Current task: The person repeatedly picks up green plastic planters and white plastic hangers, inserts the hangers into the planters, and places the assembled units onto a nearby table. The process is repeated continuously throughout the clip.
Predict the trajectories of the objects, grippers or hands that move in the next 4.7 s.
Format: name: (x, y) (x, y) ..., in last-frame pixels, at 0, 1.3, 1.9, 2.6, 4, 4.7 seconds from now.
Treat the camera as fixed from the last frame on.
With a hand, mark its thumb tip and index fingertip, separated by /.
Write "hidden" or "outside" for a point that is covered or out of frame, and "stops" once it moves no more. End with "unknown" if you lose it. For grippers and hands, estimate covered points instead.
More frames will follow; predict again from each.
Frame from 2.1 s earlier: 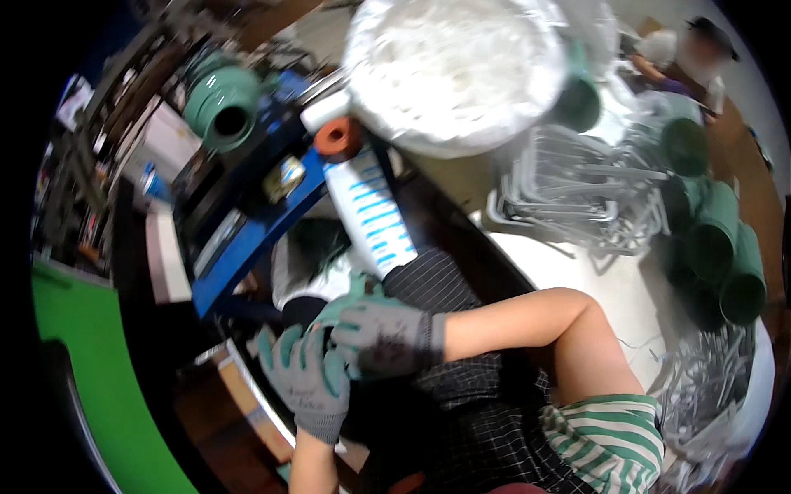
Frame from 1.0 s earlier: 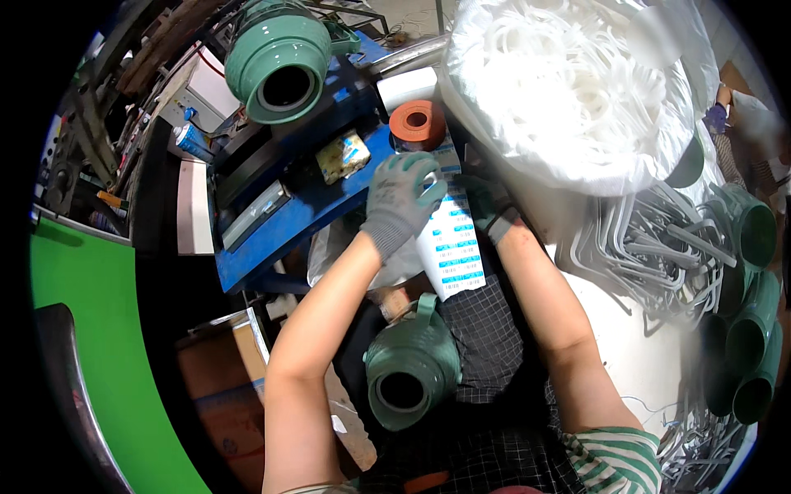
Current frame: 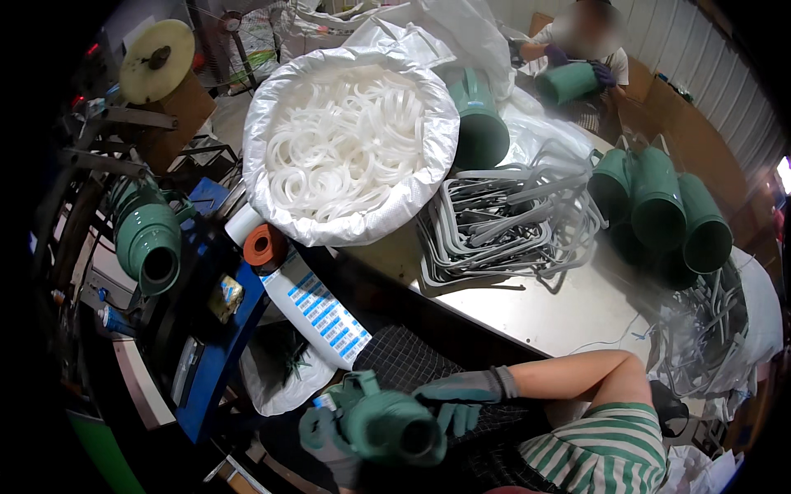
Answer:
green plastic jug-shaped shell: (386, 424) (347, 431) (345, 435) (355, 254) (141, 261) (141, 261)
green plastic jug-shaped shell: (148, 237) (148, 237) (148, 237) (150, 255) (347, 458) (357, 451)
small blue and white sticker: (323, 401) (282, 454) (280, 448) hidden hidden hidden
left hand: (332, 416)/(324, 416) (277, 454)/(280, 461) (271, 455)/(266, 442) (223, 312)/(189, 297) (388, 483)/(372, 484) (404, 478)/(386, 475)
right hand: (419, 393)/(411, 416) (443, 445)/(412, 419) (451, 440)/(413, 395) (513, 320)/(500, 254) (292, 334)/(289, 328) (476, 180)/(469, 190)

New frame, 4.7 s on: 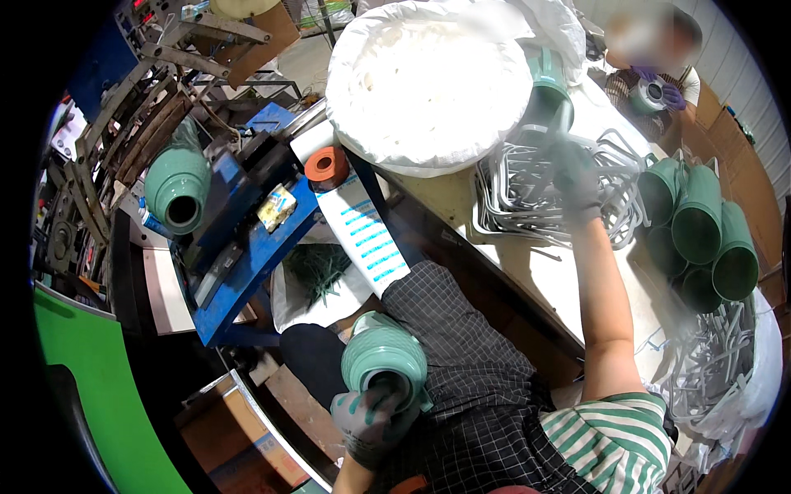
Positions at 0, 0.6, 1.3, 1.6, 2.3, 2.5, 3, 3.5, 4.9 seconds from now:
green plastic jug-shaped shell: (384, 362) (415, 385) (413, 366) (419, 362) (366, 392) (378, 393) (430, 386) (451, 380) (687, 121)
grey-white U-shaped plastic hanger: (559, 130) (256, 307) (284, 275) (311, 267) (295, 309) (303, 311) (310, 302) (351, 345) hidden
left hand: (415, 407)/(401, 397) (296, 365)/(291, 357) (311, 336)/(329, 335) (338, 334)/(355, 322) (305, 382)/(319, 378) (325, 431)/(311, 408) (358, 442)/(351, 422) (272, 414)/(240, 385) (290, 447)/(279, 453)
right hand: (556, 141)/(547, 149) (357, 394)/(328, 338) (462, 405)/(432, 311) (453, 386)/(427, 317) (384, 328)/(372, 314) (389, 330)/(367, 336) (367, 362)/(357, 328) (475, 288)/(443, 283) (426, 336)/(414, 313)

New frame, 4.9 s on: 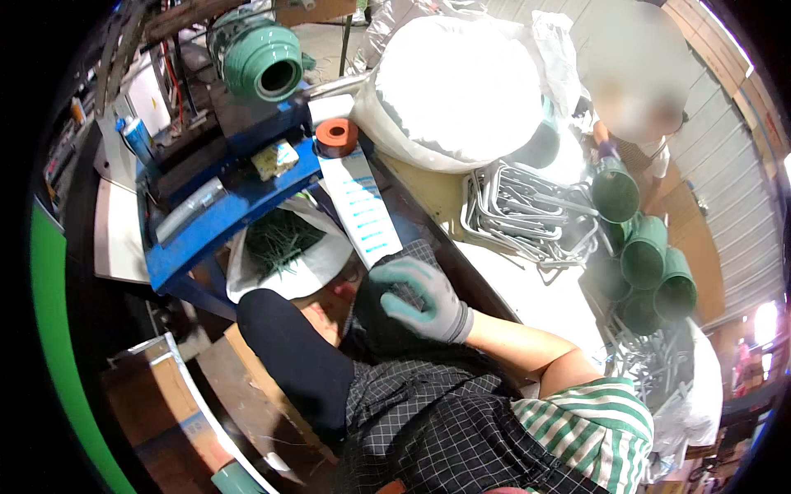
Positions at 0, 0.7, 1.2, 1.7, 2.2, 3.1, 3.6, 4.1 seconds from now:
green plastic jug-shaped shell: (237, 479) (323, 327) (339, 317) (335, 328) (327, 271) (356, 327) (332, 327) (337, 317)
white plastic ring: hidden hidden hidden hidden hidden (494, 99) (344, 314) (332, 316)
left hand: (225, 434)/(213, 440) (266, 315)/(280, 305) (377, 362)/(357, 333) (360, 368)/(350, 344) (368, 323)/(313, 283) (368, 340)/(327, 298) (359, 353)/(348, 338) (352, 348)/(333, 336)
right hand: (389, 302)/(381, 275) (355, 326)/(327, 339) (336, 345)/(327, 291) (341, 353)/(327, 308) (337, 318)/(324, 254) (476, 90)/(480, 94) (346, 328)/(327, 298) (359, 356)/(341, 333)

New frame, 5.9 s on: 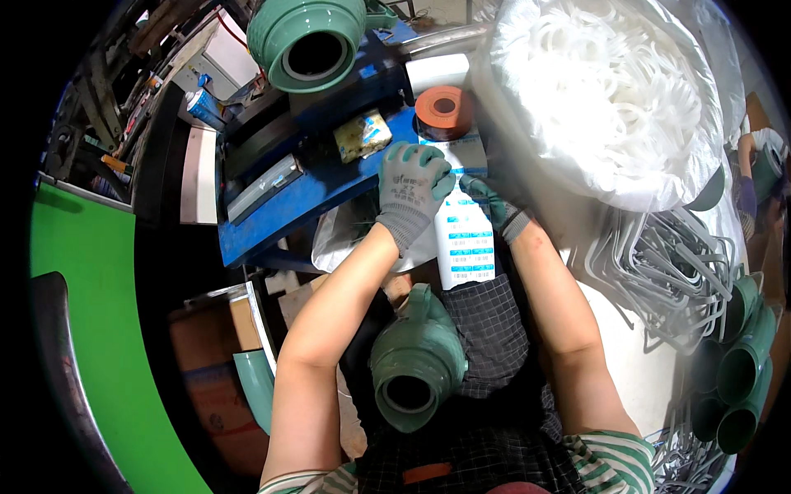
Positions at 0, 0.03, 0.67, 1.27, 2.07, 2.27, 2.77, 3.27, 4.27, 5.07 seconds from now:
green plastic jug-shaped shell: (309, 40) (309, 40) (309, 40) (309, 40) (309, 40) (280, 49) (345, 422) (400, 386) (421, 383) (416, 435)
green plastic jug-shaped shell: (418, 358) (418, 358) (450, 362) (437, 339) (583, 258) (638, 215) (322, 102) (320, 14) (300, 28) (300, 28)
grey-white U-shaped plastic hanger: hidden hidden hidden hidden hidden hidden hidden hidden (719, 207) (474, 419)
small blue and white sticker: hidden hidden (497, 350) (365, 323) hidden hidden hidden hidden hidden hidden
left hand: (450, 179)/(442, 168) (451, 180)/(443, 168) (468, 363)/(470, 350) (352, 332)/(351, 325) (354, 122)/(318, 85) (388, 153)/(356, 121) (361, 408)/(337, 416) (414, 410)/(396, 403) (421, 431)/(413, 421) (398, 386)/(387, 375)
right hand: (459, 179)/(450, 179) (460, 180)/(450, 181) (547, 374)/(514, 365) (499, 439)/(535, 355) (629, 412)/(613, 346) (666, 386)/(641, 330) (451, 127)/(415, 97) outside/(302, 6) (719, 248)/(715, 238) (524, 446)/(517, 389)

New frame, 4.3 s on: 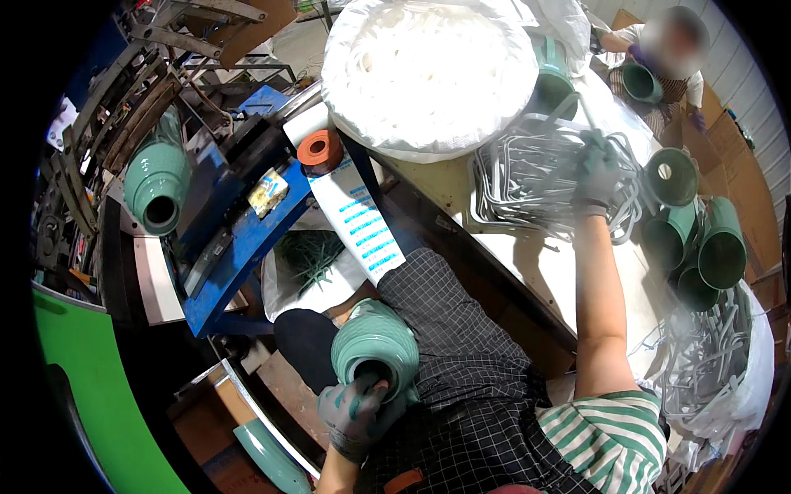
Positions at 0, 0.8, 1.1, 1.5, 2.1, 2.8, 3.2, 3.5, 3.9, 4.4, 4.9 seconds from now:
green plastic jug-shaped shell: (374, 352) (364, 366) (342, 359) (378, 358) (379, 388) (365, 379) (381, 312) (641, 89) (642, 119) (640, 153) (640, 153)
grey-white U-shaped plastic hanger: (571, 109) (383, 312) (216, 262) (284, 270) (277, 312) (282, 325) (335, 260) (598, 52) hidden hidden hidden
left hand: (399, 402)/(383, 389) (336, 330)/(319, 314) (254, 319)/(267, 324) (314, 326)/(325, 322) (289, 390)/(298, 376) (379, 444)/(353, 400) (235, 403)/(200, 372) (268, 383)/(243, 355) (279, 366)/(271, 357) (259, 395)/(256, 393) (255, 421)/(254, 420)
right hand: (589, 138)/(582, 133) (409, 296)/(387, 260) (372, 393)/(322, 352) (401, 395)/(362, 343) (358, 320)/(350, 281) (359, 343)/(345, 304) (532, 235)/(486, 213) (662, 122)/(648, 104) (525, 200)/(524, 180) (408, 339)/(402, 319) (400, 351)/(394, 336)

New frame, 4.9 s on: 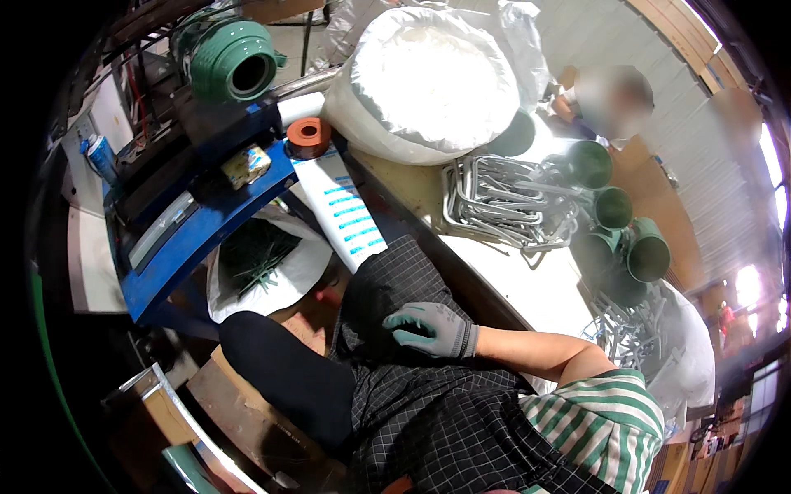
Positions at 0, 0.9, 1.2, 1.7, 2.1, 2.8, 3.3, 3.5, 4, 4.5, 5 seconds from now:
green plastic jug-shaped shell: (188, 469) (346, 321) (339, 331) (333, 335) (284, 273) (345, 332) (347, 327) (349, 335) (344, 320) (338, 318) (334, 318)
white plastic ring: hidden hidden hidden hidden hidden (456, 96) (395, 178) (367, 316) (338, 308) (341, 309) hidden
left hand: (204, 451)/(203, 451) (338, 340)/(319, 309) (383, 353)/(365, 327) (379, 365)/(355, 342) (335, 291)/(261, 276) (379, 348)/(340, 309) (380, 337)/(321, 318) (371, 353)/(363, 335) (365, 343)/(354, 323) (350, 330)/(327, 313) (330, 327)/(322, 321)
right hand: (398, 338)/(389, 324) (408, 318)/(391, 325) (362, 351)/(339, 294) (351, 358)/(332, 309) (299, 309)/(289, 240) (459, 106)/(450, 99) (402, 174)/(391, 168) (363, 291)/(344, 276) (391, 346)/(367, 321) (371, 345)/(363, 328) (365, 340)/(347, 324)

